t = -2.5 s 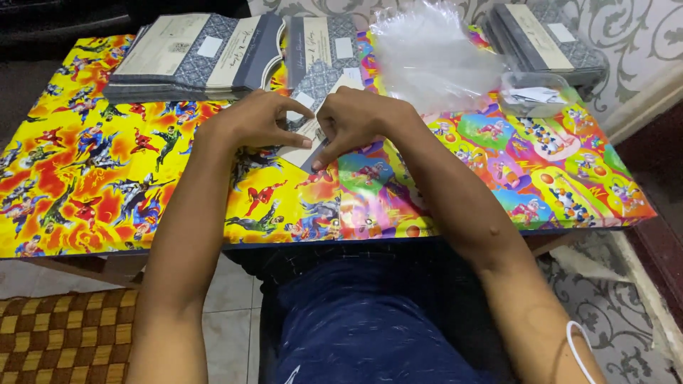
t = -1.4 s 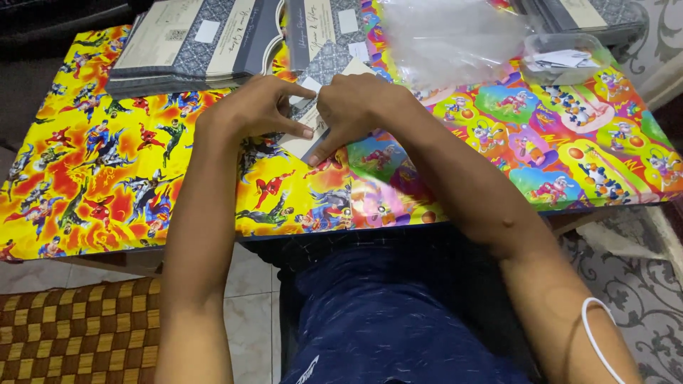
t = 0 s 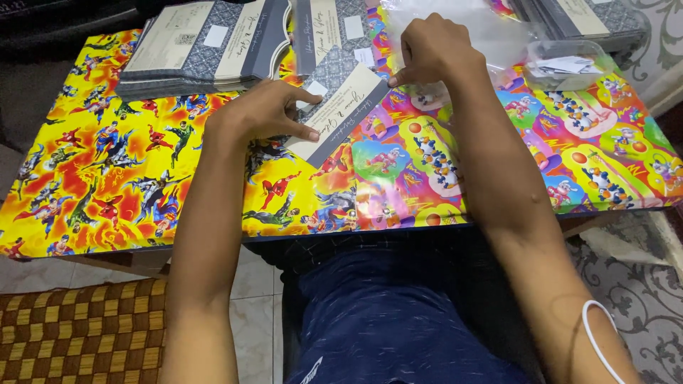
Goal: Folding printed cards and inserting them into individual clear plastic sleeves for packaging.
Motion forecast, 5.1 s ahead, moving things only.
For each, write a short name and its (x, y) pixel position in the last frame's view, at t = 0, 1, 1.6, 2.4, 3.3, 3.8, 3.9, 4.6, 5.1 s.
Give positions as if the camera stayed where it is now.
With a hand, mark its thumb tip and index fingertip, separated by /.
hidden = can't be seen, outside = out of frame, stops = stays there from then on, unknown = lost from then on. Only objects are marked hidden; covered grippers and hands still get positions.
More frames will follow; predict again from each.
folded blue and cream invitation card: (331, 105) (322, 107) (325, 109) (328, 113) (334, 131) stops
left hand: (314, 140)/(319, 98) (314, 139)/(320, 109) (313, 140)/(318, 100) (303, 149)/(324, 110) (304, 144)/(299, 103) (306, 146)/(291, 123) (307, 145)/(296, 112) (306, 146)/(297, 102) (307, 144)/(293, 115)
right hand: (389, 82)/(413, 68) (308, 165)/(346, 133) (327, 149)/(350, 123) (370, 87)/(368, 67) (333, 97)/(368, 92) (294, 79)/(330, 65) (292, 81)/(325, 60) (313, 99)/(345, 86) (371, 125)/(405, 108)

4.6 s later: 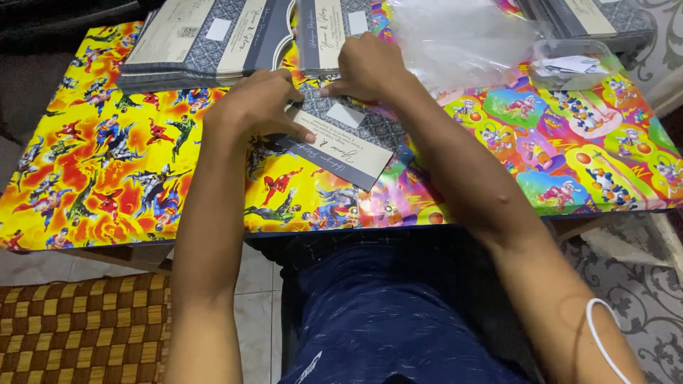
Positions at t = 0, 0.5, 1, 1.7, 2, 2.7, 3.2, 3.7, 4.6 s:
folded blue and cream invitation card: (337, 128) (338, 128) (339, 127) (341, 124) (341, 124) (342, 124) (342, 125) (343, 126) (241, 65)
left hand: (309, 141)/(301, 97) (310, 140)/(297, 110) (310, 140)/(296, 115) (315, 138)/(301, 110) (316, 140)/(301, 104) (317, 139)/(302, 99) (317, 138)/(301, 111) (325, 136)/(303, 94) (220, 26)/(204, 10)
right hand: (317, 95)/(349, 82) (376, 121)/(410, 105) (408, 134)/(418, 112) (348, 98)/(356, 93) (307, 74)/(327, 65) (312, 84)/(330, 67) (387, 117)/(409, 102) (385, 147)/(409, 107) (435, 50)/(471, 8)

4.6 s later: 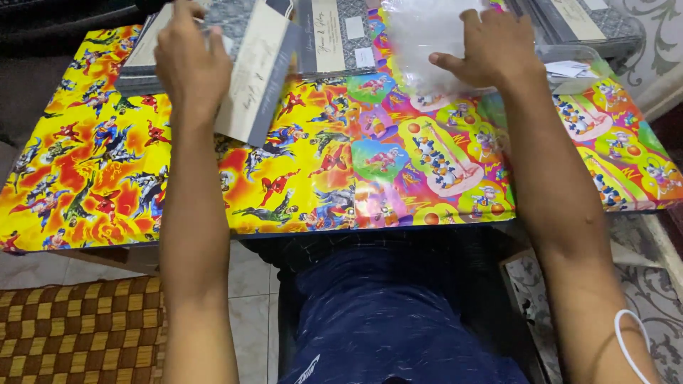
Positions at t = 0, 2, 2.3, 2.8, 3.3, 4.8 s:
folded blue and cream invitation card: (239, 68) (245, 101) (245, 100) (245, 99) (261, 113) (261, 113)
clear plastic sleeve: hidden hidden hidden hidden (429, 53) (352, 81)
left hand: (218, 31)/(203, 15) (228, 71)/(186, 46) (230, 70)/(192, 54) (231, 70)/(193, 54) (261, 28)/(236, 14) (286, 29)/(319, 56)
right hand: (429, 55)/(464, 15) (443, 29)/(464, 24) (435, 34)/(454, 23) unknown

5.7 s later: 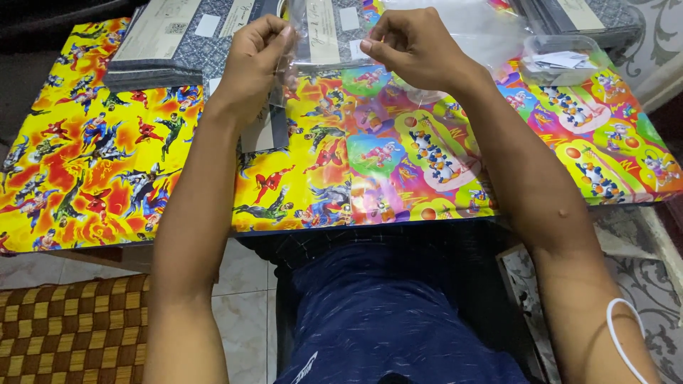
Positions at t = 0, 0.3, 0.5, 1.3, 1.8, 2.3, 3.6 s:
clear plastic sleeve: (344, 66) (343, 66) (344, 66) (346, 61) (343, 63) (340, 55) (309, 54)
left hand: (290, 30)/(296, 40) (290, 30)/(295, 40) (289, 31)/(295, 38) (292, 33)/(298, 43) (292, 36)/(298, 45) (286, 33)/(292, 43) (285, 24)/(300, 18)
right hand: (362, 45)/(375, 51) (364, 44)/(374, 50) (364, 43)/(375, 49) (365, 43)/(375, 49) (366, 43)/(375, 47) (372, 41)/(385, 44) (320, 56)/(326, 45)

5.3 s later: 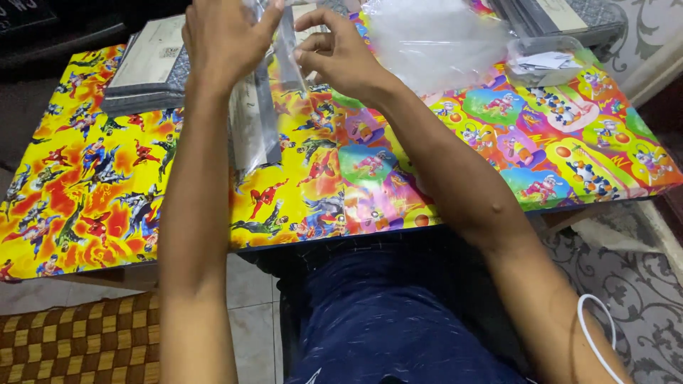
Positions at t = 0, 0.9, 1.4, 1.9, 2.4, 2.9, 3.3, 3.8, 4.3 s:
clear plastic sleeve: (267, 91) (285, 97) (291, 95) (297, 95) (284, 94) (274, 89) (270, 82) (265, 92) (262, 91)
left hand: (280, 3)/(249, 5) (287, 35)/(263, 45) (291, 34)/(279, 43) (285, 35)/(294, 30) (275, 36)/(262, 42) (254, 25)/(238, 22) (237, 26)/(236, 27) (241, 25)/(253, 46) (260, 34)/(247, 31)
right hand: (295, 56)/(296, 33) (299, 56)/(308, 37) (308, 50)/(297, 38) (307, 50)/(306, 30) (309, 59)/(298, 44) (308, 77)/(300, 49) (311, 66)/(296, 54) (294, 67)/(277, 70) (299, 66)/(274, 72)

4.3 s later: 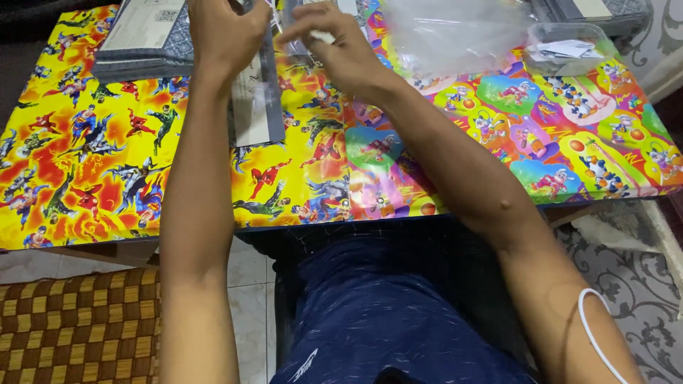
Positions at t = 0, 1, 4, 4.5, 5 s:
folded blue and cream invitation card: (240, 90) (314, 39) (367, 45) (357, 43) (346, 41)
clear plastic sleeve: (267, 64) (244, 51) (299, 48) stops
left hand: outside outside/(228, 2) (333, 110)/outside (329, 106)/outside (324, 93)/outside
right hand: (308, 38)/(281, 43) (351, 29)/(347, 11) (384, 1)/(397, 11) unknown

